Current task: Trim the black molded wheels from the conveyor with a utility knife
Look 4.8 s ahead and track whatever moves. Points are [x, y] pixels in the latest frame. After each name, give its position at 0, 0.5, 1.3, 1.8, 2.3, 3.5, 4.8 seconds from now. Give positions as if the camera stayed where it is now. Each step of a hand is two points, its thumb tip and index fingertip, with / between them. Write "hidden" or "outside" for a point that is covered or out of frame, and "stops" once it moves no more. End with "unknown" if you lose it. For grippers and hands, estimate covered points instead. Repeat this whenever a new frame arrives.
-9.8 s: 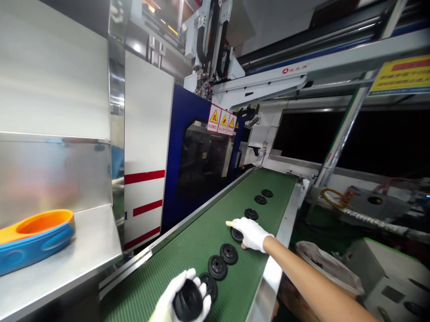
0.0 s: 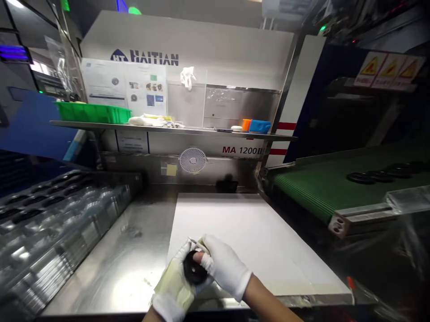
black molded wheel: [195, 267] outside [163, 235] [164, 238] [194, 237] [192, 241] [194, 241]
utility knife: [198, 244] [207, 307] [183, 242] [176, 256] [198, 249] [196, 255] [193, 260]
left hand: [196, 241]/[200, 244] [194, 279]/[195, 269] [172, 227]/[174, 223] [168, 229]/[169, 223] [186, 226]/[188, 221] [188, 232]/[194, 224] [185, 231]/[185, 224]
right hand: [199, 252]/[199, 254] [215, 308]/outside [184, 243]/[186, 253] [178, 254]/[178, 265] [201, 250]/[199, 259] [198, 255]/[195, 264] [196, 261]/[192, 268]

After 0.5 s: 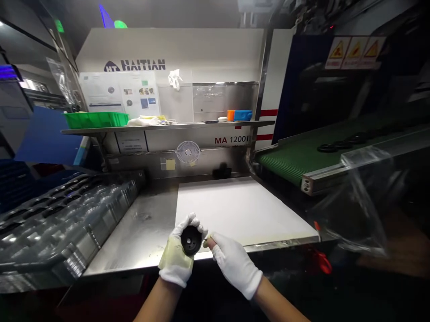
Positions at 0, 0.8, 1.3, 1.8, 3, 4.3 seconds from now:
black molded wheel: [191, 240] [170, 198] [170, 203] [193, 200] [191, 203] [193, 204]
utility knife: [206, 241] [187, 212] [182, 222] [198, 215] [197, 220] [195, 223]
left hand: [194, 221]/[194, 216] [176, 199]/[177, 196] [173, 202]/[174, 198] [187, 199]/[188, 196] [189, 203]/[194, 198] [187, 203]/[186, 199]
right hand: [211, 240]/[212, 252] [187, 211]/[189, 219] [183, 220]/[184, 228] [201, 215]/[200, 222] [199, 218]/[198, 226] [198, 223]/[195, 229]

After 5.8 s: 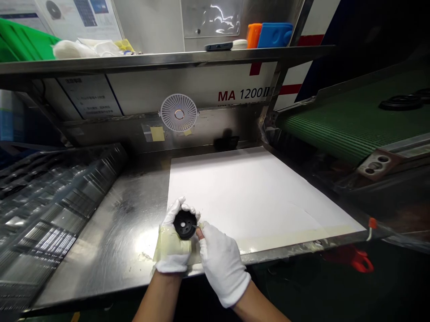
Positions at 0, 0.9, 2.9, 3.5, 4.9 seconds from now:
black molded wheel: [185, 224] [182, 220] [174, 230] [177, 238] hidden
black molded wheel: [401, 104] [401, 104] hidden hidden [229, 213]
utility knife: [198, 228] [192, 233] [230, 221] [234, 233] [231, 195]
left hand: [181, 204]/[182, 201] [186, 210]/[177, 198] [158, 209]/[165, 201] [158, 213]/[168, 209] unknown
right hand: [202, 232]/[198, 236] [197, 234]/[195, 243] [232, 232]/[225, 222] [236, 234]/[242, 250] [237, 195]/[237, 197]

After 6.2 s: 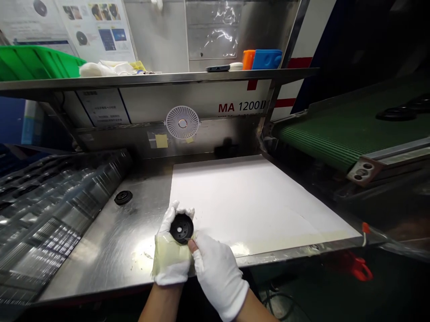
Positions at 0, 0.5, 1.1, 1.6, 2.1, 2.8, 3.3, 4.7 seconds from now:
black molded wheel: [181, 228] [180, 229] [182, 225] [185, 229] [186, 231] [185, 232] [180, 232] [182, 239]
utility knife: [190, 240] [189, 241] [189, 237] [192, 242] [194, 243] [193, 244] [191, 249] [222, 219]
left hand: [184, 219]/[177, 203] [182, 216]/[176, 203] [183, 217]/[176, 202] [181, 213]/[178, 204] [182, 212]/[180, 203] [181, 217]/[183, 204] [178, 213]/[180, 205] [174, 222]/[175, 216]
right hand: [194, 241]/[194, 249] [194, 242]/[192, 249] [194, 240]/[191, 247] [197, 243]/[192, 248] [198, 246]/[195, 252] [198, 245]/[195, 253] [196, 252]/[196, 262] [230, 206]/[227, 196]

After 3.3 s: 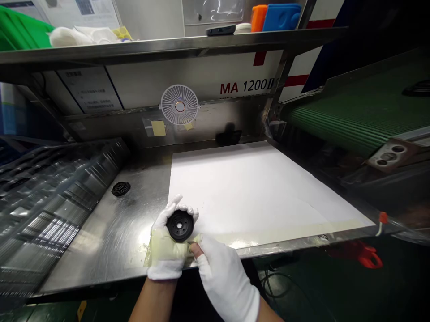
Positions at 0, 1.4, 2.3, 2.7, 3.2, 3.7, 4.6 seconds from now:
black molded wheel: [179, 225] [182, 233] [168, 244] [167, 248] [171, 255] [171, 256] [173, 254]
utility knife: [192, 243] [226, 212] [219, 257] [226, 260] [232, 260] [229, 254] [228, 250]
left hand: [176, 205]/[179, 197] [173, 214]/[175, 208] [159, 227]/[160, 210] [162, 221]/[163, 217] [165, 226]/[163, 219] [168, 228]/[165, 223] [168, 230]/[166, 223]
right hand: [197, 246]/[197, 256] [234, 197]/[231, 187] [187, 246]/[184, 238] [186, 252]/[190, 245] [187, 247]/[196, 246] [186, 244]/[195, 248] [187, 242]/[195, 247]

